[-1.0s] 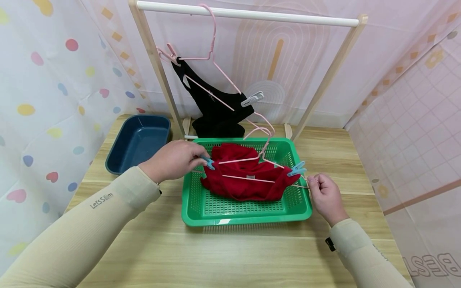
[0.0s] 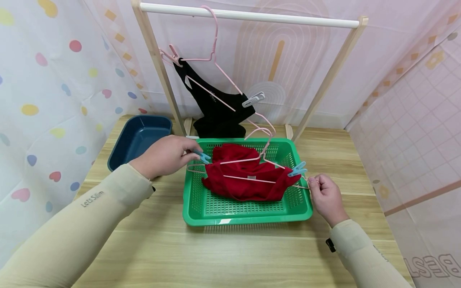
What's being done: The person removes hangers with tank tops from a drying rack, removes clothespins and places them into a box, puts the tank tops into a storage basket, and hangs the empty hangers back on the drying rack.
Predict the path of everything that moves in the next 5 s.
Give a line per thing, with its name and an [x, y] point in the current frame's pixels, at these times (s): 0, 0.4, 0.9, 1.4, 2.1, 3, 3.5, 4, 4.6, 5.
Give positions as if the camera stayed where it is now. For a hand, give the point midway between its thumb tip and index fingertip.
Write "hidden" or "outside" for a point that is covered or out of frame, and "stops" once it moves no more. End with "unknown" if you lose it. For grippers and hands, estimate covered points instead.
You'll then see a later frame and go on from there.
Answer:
light blue clothespin: [205, 158] [193, 152] [175, 146] [158, 144] [144, 149] [145, 159] [147, 163] [148, 164] hidden hidden
left hand: [191, 157] [180, 151] [163, 146] [147, 145] [134, 149] [136, 159] [136, 162] stops

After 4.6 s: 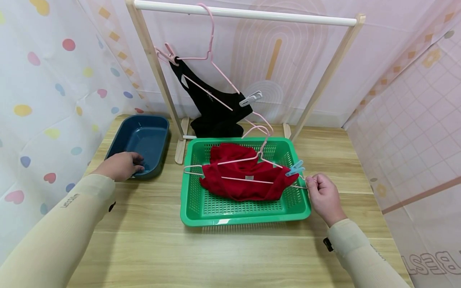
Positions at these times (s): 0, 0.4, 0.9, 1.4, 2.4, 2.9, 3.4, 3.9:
pink wire hanger: [259, 158] [258, 158] [258, 158] [255, 157] [252, 157] [250, 153] stops
left hand: [134, 164] [135, 164] [140, 158] [160, 152] [226, 178] [261, 182] [277, 174] [282, 172]
right hand: [297, 182] [297, 183] [296, 182] [295, 182] [293, 180] [291, 180] stops

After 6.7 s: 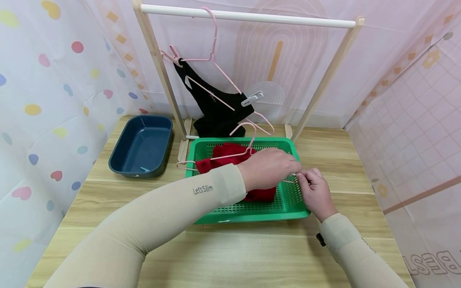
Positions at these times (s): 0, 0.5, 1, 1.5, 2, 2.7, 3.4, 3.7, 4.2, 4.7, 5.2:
light blue clothespin: hidden hidden hidden [202, 163] [157, 134] hidden hidden hidden hidden hidden hidden
left hand: [281, 174] [280, 176] [256, 178] [199, 158] [155, 133] [139, 144] [139, 148] [140, 150] [140, 153] [142, 154] [144, 156]

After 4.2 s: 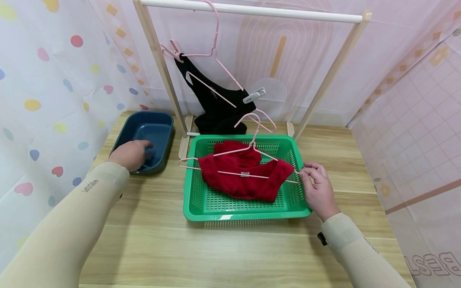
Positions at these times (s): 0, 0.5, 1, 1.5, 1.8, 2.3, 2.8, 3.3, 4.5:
left hand: [140, 150] [142, 152] [144, 153] [146, 154] [146, 153] [164, 143] [185, 147] [202, 159] [204, 161]

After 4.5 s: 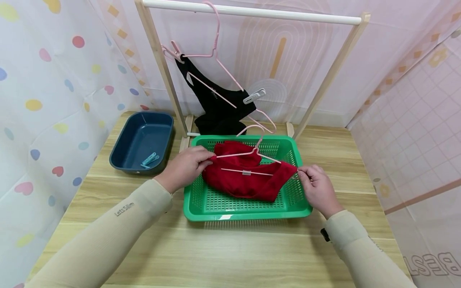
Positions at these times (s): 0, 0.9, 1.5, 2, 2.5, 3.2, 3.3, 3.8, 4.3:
pink wire hanger: [256, 152] [259, 152] [263, 152] [263, 152] [264, 151] [266, 151] [266, 151] [268, 150] [272, 150]
left hand: [205, 161] [201, 159] [197, 157] [202, 157] [198, 156] [193, 156] stops
right hand: [286, 172] [290, 173] [293, 173] [293, 173] [294, 174] [297, 174] stops

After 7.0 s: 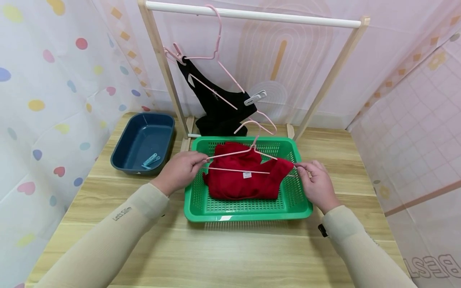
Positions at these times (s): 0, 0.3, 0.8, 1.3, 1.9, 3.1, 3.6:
pink wire hanger: [253, 150] [250, 150] [250, 154] [248, 153] [246, 151] [239, 148] [236, 147]
left hand: [199, 161] [196, 162] [196, 164] [194, 164] [193, 164] [183, 160] [180, 157]
right hand: [285, 166] [277, 161] [273, 164] [273, 163] [275, 164] [281, 165] [282, 166]

